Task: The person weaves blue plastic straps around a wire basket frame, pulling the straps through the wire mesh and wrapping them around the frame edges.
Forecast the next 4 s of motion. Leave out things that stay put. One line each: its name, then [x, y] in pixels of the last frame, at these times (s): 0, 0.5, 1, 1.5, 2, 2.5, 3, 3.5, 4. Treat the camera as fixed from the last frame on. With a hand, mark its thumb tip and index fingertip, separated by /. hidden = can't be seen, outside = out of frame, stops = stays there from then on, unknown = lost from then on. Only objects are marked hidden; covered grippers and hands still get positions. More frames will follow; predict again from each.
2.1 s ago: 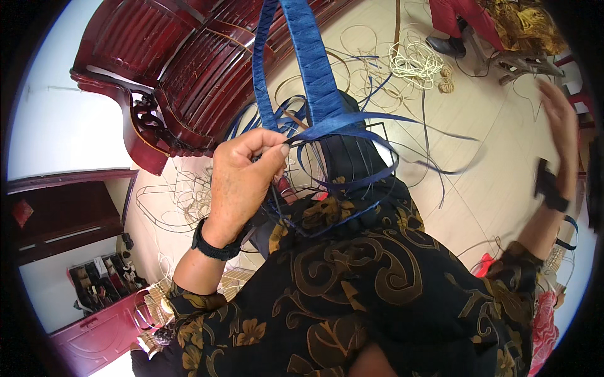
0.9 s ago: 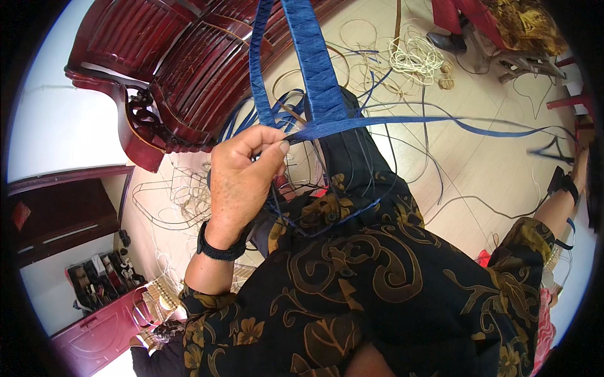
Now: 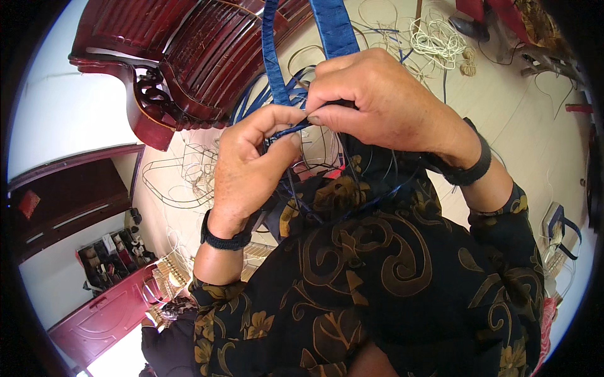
wire basket frame with blue wrapped handles: [335, 153] [343, 157] [347, 155] [347, 151] [350, 137] [350, 134] [349, 125] [351, 132] [345, 142]
long blue plastic strap: [297, 127] [295, 128] [298, 122] [304, 120] [309, 130] [314, 132] [321, 136] [335, 154] [366, 162]
left hand: [296, 137]/[301, 121] [290, 139]/[291, 121] [289, 135]/[287, 117] [284, 128]/[282, 125] [288, 123]/[301, 125] [301, 125]/[300, 144] [308, 130]/[294, 140] [305, 125]/[295, 123] [296, 123]/[291, 127]
right hand: [320, 113]/[324, 111] [325, 113]/[333, 114] [321, 101]/[334, 102] [329, 106]/[341, 110] [330, 153]/[338, 149] [332, 160]/[346, 154] [357, 166]/[352, 149] [369, 178]/[376, 169] [333, 102]/[322, 94]

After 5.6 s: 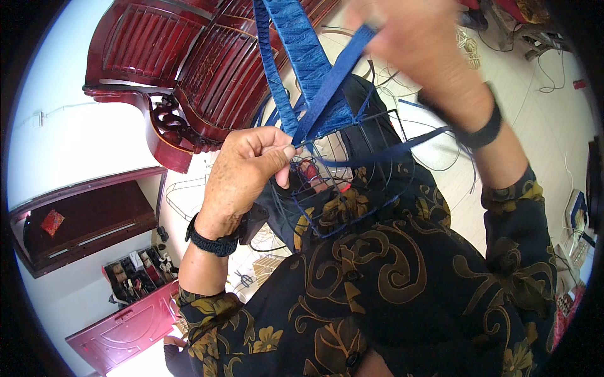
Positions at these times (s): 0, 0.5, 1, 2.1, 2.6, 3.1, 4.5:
wire basket frame with blue wrapped handles: [337, 151] [342, 149] [341, 153] [349, 151] [343, 154] [347, 152] [335, 159]
long blue plastic strap: [335, 80] [453, 101] [335, 128] [402, 98] [355, 122] [347, 124] [308, 137]
left hand: [295, 147]/[297, 156] [298, 147]/[303, 152] [298, 152]/[301, 148] [303, 152]/[307, 150] [300, 154]/[302, 152] [302, 148]/[304, 153] [292, 151]/[299, 139]

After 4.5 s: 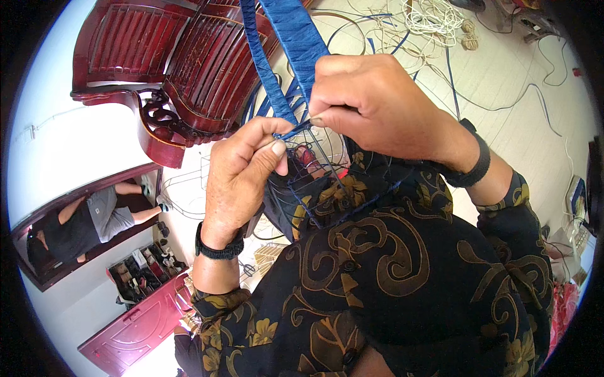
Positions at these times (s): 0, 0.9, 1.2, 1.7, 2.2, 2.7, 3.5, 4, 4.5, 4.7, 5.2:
wire basket frame with blue wrapped handles: [328, 151] [334, 148] [335, 151] [335, 129] [330, 132] [329, 131] [334, 128] [336, 141] stops
long blue plastic strap: [298, 129] [306, 125] [307, 127] [316, 136] [317, 136] [312, 148] [309, 159] [359, 173] [367, 168] [361, 171] [366, 175]
left hand: [282, 144]/[289, 131] [284, 144]/[286, 121] [297, 143]/[299, 135] [298, 144]/[300, 132] [291, 147]/[301, 135] [290, 148]/[300, 140] [294, 140]/[291, 134] [293, 139]/[291, 132] [292, 140]/[292, 136] [292, 143]/[294, 134] [294, 146]/[290, 132]
right hand: [322, 111]/[333, 112] [328, 111]/[334, 108] [332, 115]/[340, 114] [348, 160]/[345, 152] [347, 159]/[353, 154] [332, 175]/[341, 171] [328, 194]/[316, 187] [350, 90]/[360, 89] [327, 128]/[305, 120] [329, 147]/[299, 141] [324, 145]/[307, 140]

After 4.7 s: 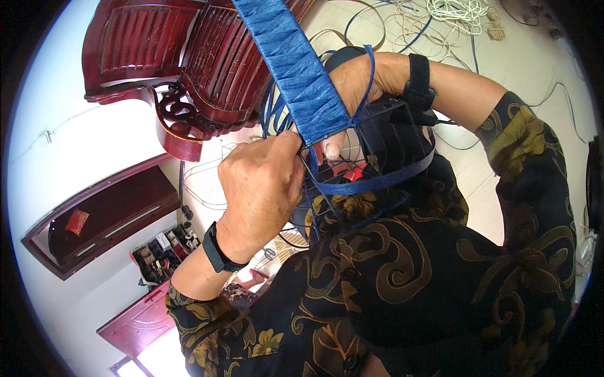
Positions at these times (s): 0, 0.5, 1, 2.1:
long blue plastic strap: [363, 186] [367, 192] [368, 210] [369, 195]
left hand: [292, 157]/[292, 150] [292, 162]/[289, 147] [293, 155]/[298, 162] [296, 136]/[300, 139]
right hand: [330, 161]/[303, 150] [324, 159]/[309, 151] [325, 138]/[305, 130] [336, 66]/[330, 60]

